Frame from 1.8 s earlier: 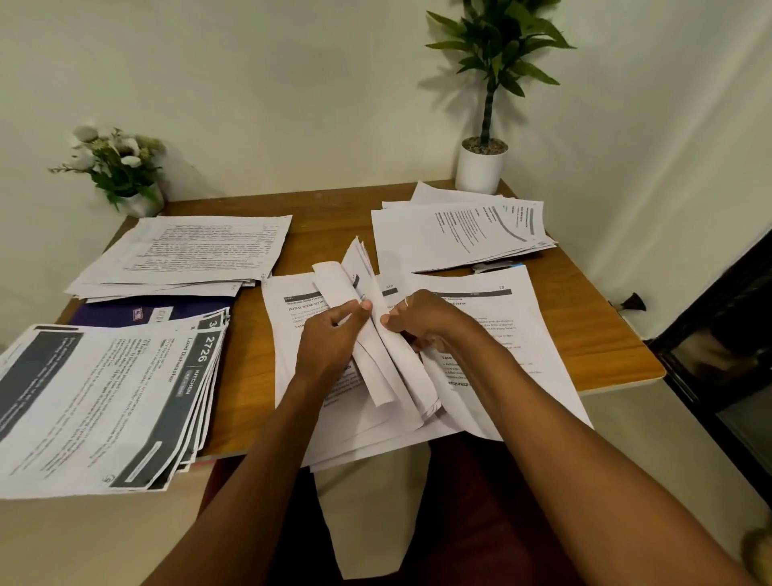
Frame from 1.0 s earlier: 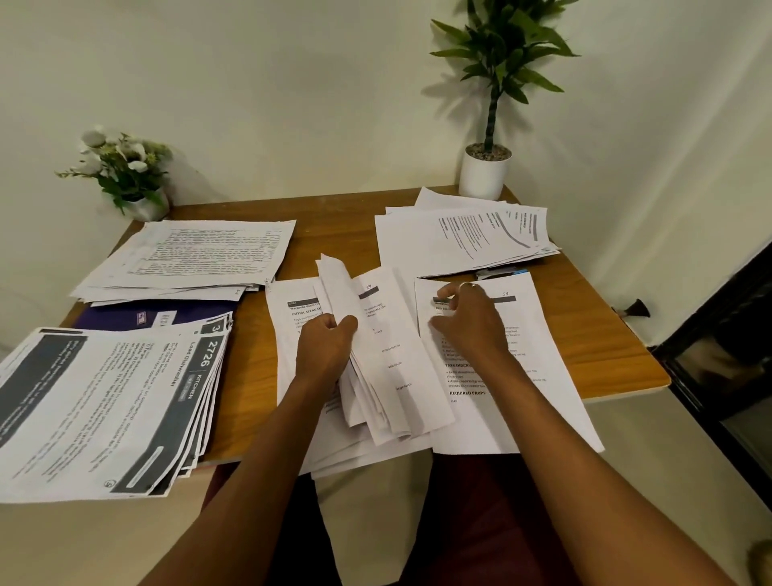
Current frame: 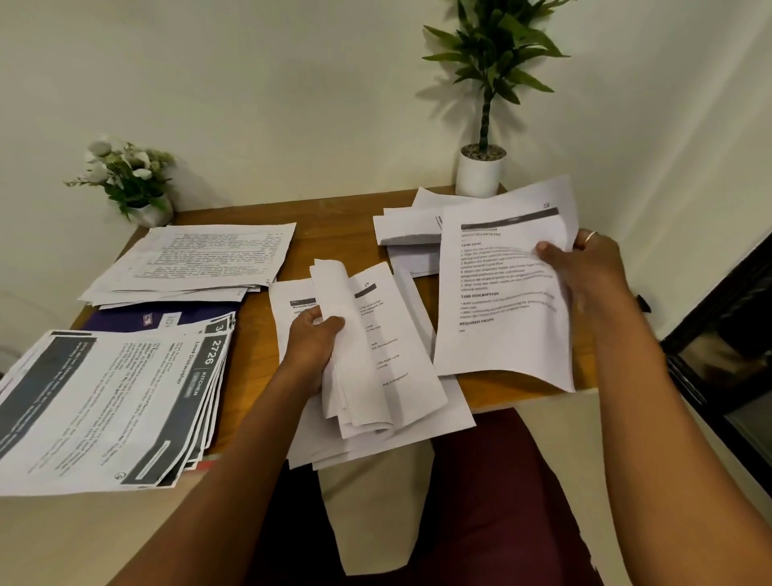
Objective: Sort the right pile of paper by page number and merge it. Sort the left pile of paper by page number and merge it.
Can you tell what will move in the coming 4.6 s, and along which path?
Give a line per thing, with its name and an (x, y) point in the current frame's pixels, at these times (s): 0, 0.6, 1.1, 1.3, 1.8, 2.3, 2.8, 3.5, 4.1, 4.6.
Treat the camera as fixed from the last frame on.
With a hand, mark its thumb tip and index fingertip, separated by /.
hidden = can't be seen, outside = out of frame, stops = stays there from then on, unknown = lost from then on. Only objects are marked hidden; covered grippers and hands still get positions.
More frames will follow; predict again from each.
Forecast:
stack of white printed text pages: (364, 362) (365, 363) (374, 363) (372, 363) (359, 358) (330, 248) (329, 262) (468, 284) (529, 333) (543, 332)
white text sheet with thin header stripe: (504, 290) (478, 287) (408, 351) hidden hidden hidden hidden hidden hidden hidden
left hand: (341, 314)/(332, 306) (337, 313)/(320, 299) (355, 296)/(335, 271) (375, 300)/(337, 277) (322, 329)/(311, 314) (285, 256)/(278, 246) (300, 283)/(290, 270) (390, 313)/(390, 308) (453, 328)/(450, 317) (233, 312)/(243, 303)
right hand: (538, 247)/(546, 237) (493, 245)/(499, 233) (394, 299)/(398, 287) (393, 287)/(388, 296) (375, 305)/(409, 305) (378, 257)/(384, 245) (370, 262)/(379, 255) (483, 321)/(486, 310) (473, 321)/(468, 307) (336, 339)/(326, 330)

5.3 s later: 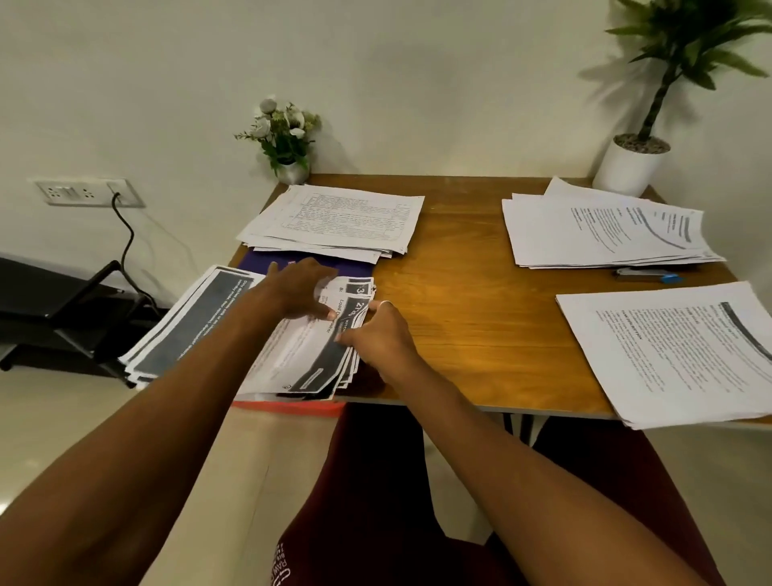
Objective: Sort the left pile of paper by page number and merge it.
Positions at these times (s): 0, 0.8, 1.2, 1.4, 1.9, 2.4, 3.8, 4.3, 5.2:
stack of dark-banded numbered sheets: (259, 336) (460, 304) (521, 322) (527, 321) (543, 319) (572, 330) stops
sheet numbered 2726: (259, 336) (459, 301) (513, 313) (517, 316) (528, 307) (559, 287) (364, 342) stops
sheet numbered 2886: hidden hidden hidden hidden hidden (505, 414) (525, 324) (550, 310) (450, 270)
left hand: (335, 315)/(333, 270) (414, 255)/(416, 252) (445, 299)/(439, 289) (444, 301)/(438, 292) (452, 299)/(418, 258) (456, 291)/(441, 280) (465, 297)/(455, 278) (466, 286)/(438, 272) (345, 238)/(353, 251)
right hand: (334, 338)/(360, 310) (594, 185)/(555, 212) (540, 292)/(557, 277) (543, 288)/(559, 279) (553, 283)/(561, 281) (581, 270)/(580, 267) (557, 286)/(563, 285) (576, 277)/(569, 277) (567, 293)/(566, 286)

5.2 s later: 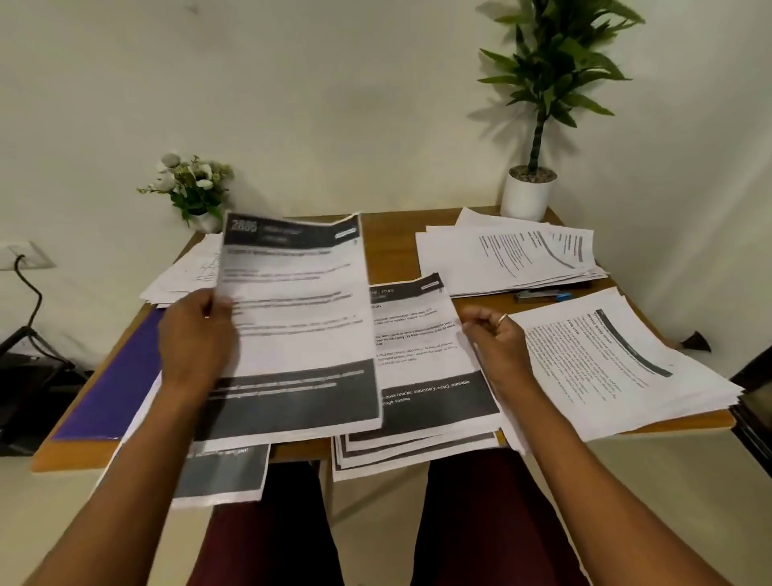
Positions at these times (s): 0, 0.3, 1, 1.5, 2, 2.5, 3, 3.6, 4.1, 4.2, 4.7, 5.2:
sheet numbered 2886: (292, 329) (248, 390) (213, 477) stops
sheet numbered 2721: (416, 356) (397, 355) (411, 329) (324, 332) (248, 376) (192, 383) stops
sheet numbered 3667: hidden hidden (379, 395) (379, 395) (394, 365) (394, 366) (408, 345) (413, 337) (391, 323) (349, 323) (308, 369) (308, 369)
sheet numbered 2939: hidden hidden hidden hidden hidden hidden hidden hidden hidden (452, 376) (416, 353) (412, 341)
left hand: (226, 294)/(236, 306) (187, 369)/(196, 374) (274, 323)/(276, 313) (279, 311)/(281, 302) (200, 369)/(210, 361) (280, 339)/(285, 321) (344, 343)/(349, 334) (348, 340)/(353, 334) (336, 299)/(339, 294) (300, 304)/(303, 295) (263, 347)/(266, 342) (262, 347)/(263, 342)
right hand: (463, 323)/(461, 317) (431, 335)/(450, 311) (459, 293)/(454, 296) (426, 287)/(420, 299) (424, 334)/(439, 317) (413, 331)/(437, 319) (444, 311)/(451, 314) (463, 305)/(465, 307) (452, 285)/(450, 280) (447, 287)/(439, 300) (433, 324)/(455, 316) (447, 315)/(456, 323)

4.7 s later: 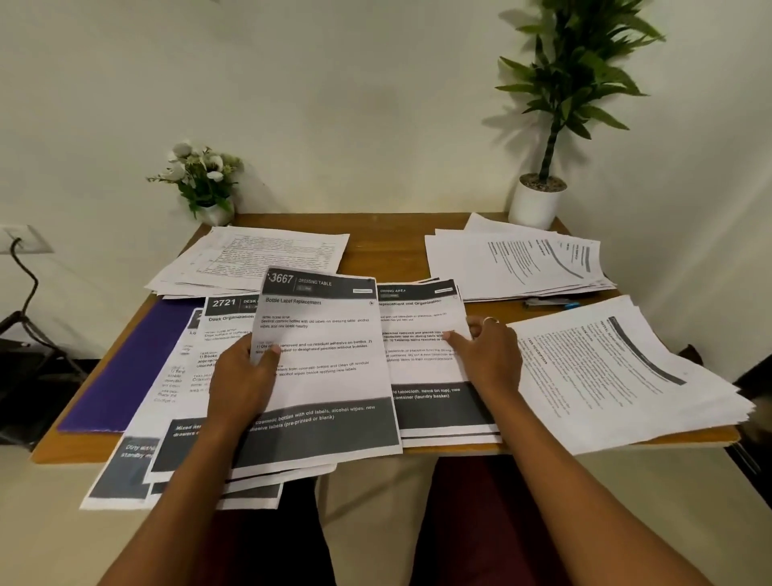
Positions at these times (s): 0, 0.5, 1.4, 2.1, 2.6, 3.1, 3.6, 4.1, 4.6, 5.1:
stack of dark-banded numbered sheets: (432, 362) (432, 362) (432, 362) (432, 362) (432, 362) (432, 362) (432, 362) (388, 327) (331, 365) (331, 365)
sheet numbered 3667: (320, 369) (320, 369) (286, 378) hidden hidden hidden hidden hidden hidden hidden
sheet numbered 2939: (428, 356) (426, 345) (381, 327) (327, 376) (328, 376) (329, 374) (329, 354) (379, 325) (326, 369) (326, 372)
sheet numbered 3644: hidden hidden (467, 410) (467, 410) (431, 366) (434, 357) (449, 314) (472, 326) hidden hidden
dark-banded sheet headed Balcony: hidden hidden hidden hidden hidden hidden (436, 419) (433, 388) (429, 358) (427, 348)
left hand: (275, 345)/(278, 340) (274, 345)/(275, 340) (274, 340)/(280, 349) (278, 349)/(278, 344) (277, 349)/(280, 345) (277, 348)/(279, 346) (267, 319)/(278, 322) (309, 293)/(318, 298) (273, 333)/(274, 326) (274, 339)/(277, 332)
right hand: (445, 328)/(466, 321) (460, 320)/(468, 328) (435, 304)/(436, 301) (434, 316)/(453, 311) (439, 326)/(467, 313) (445, 327)/(452, 316) (496, 289)/(494, 286) (458, 283)/(452, 280) (439, 317)/(438, 323) (434, 326)/(451, 308)

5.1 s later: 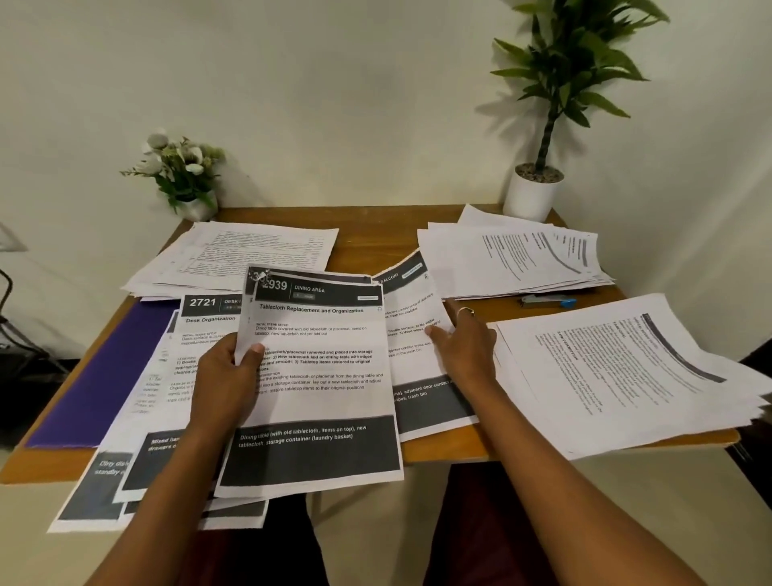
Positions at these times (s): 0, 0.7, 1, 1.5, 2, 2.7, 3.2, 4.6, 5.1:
stack of dark-banded numbered sheets: (314, 377) (337, 338) (363, 320) (400, 364) (412, 358) (415, 357) (445, 320) (426, 339) (421, 342)
sheet numbered 2726: (106, 459) (106, 459) (106, 459) (106, 459) (106, 459) (106, 459) (106, 459) (106, 459) (197, 418)
sheet numbered 2886: (211, 505) (211, 505) (211, 505) (211, 505) (211, 505) (212, 518) (187, 415) (214, 401) (255, 412)
sheet numbered 2721: (187, 387) (187, 387) (187, 387) (187, 387) (244, 381) (255, 384) (283, 392) (310, 390) (310, 390)
sheet numbered 2939: (314, 377) (337, 338) (363, 321) (399, 366) (413, 359) (414, 358) (447, 321) (427, 340) (424, 342)
dark-banded sheet headed Balcony: (420, 348) (438, 311) (453, 311) hidden hidden hidden hidden hidden hidden
left hand: (258, 342)/(262, 335) (269, 303)/(276, 303) (287, 293)/(299, 290) (326, 310)/(334, 321) (248, 356)/(181, 347) (210, 342)/(201, 329) (249, 332)/(243, 330) (206, 336)/(206, 330) (207, 362)/(157, 354)
right hand: (426, 325)/(444, 306) (450, 291)/(445, 292) (433, 278)/(425, 287) (424, 331)/(423, 315) (438, 331)/(437, 316) (441, 330)/(441, 312) (450, 311)/(445, 297) (429, 333)/(428, 316) (435, 338)/(429, 319)

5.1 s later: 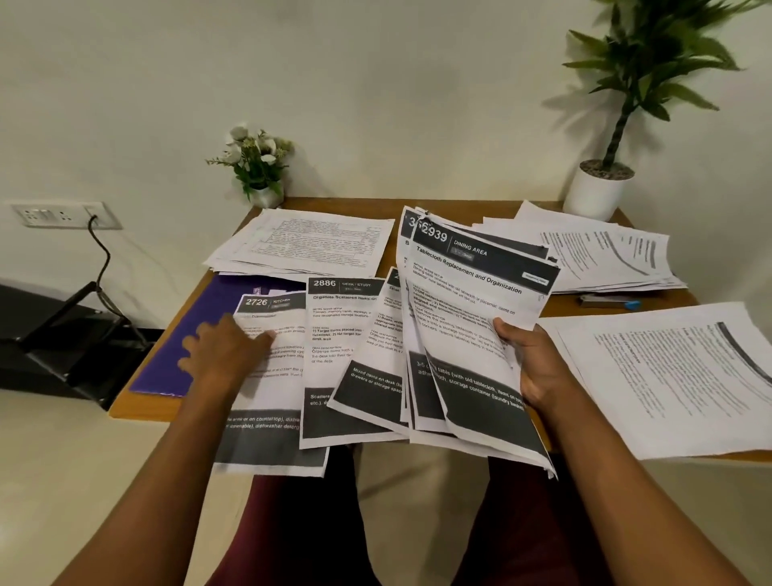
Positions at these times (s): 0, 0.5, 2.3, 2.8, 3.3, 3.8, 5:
stack of dark-banded numbered sheets: (473, 332) (462, 338) (503, 322) (498, 322) (493, 322) (432, 348) (423, 330)
sheet numbered 2726: (268, 381) (236, 358) hidden hidden hidden hidden hidden
sheet numbered 2721: (376, 360) (376, 360) (411, 355) (428, 359) (406, 329) hidden hidden
sheet numbered 2939: (476, 332) (465, 338) (520, 322) (510, 322) (500, 322) (435, 344) (423, 326)
left hand: (275, 333)/(232, 323) (225, 309)/(210, 318) (393, 309)/(375, 320) (416, 338)/(375, 308) (384, 314)/(396, 301) (392, 300)/(398, 302) (375, 305)/(374, 286)
right hand: (489, 328)/(483, 310) (484, 328)/(482, 312) (515, 301)/(502, 289) unknown

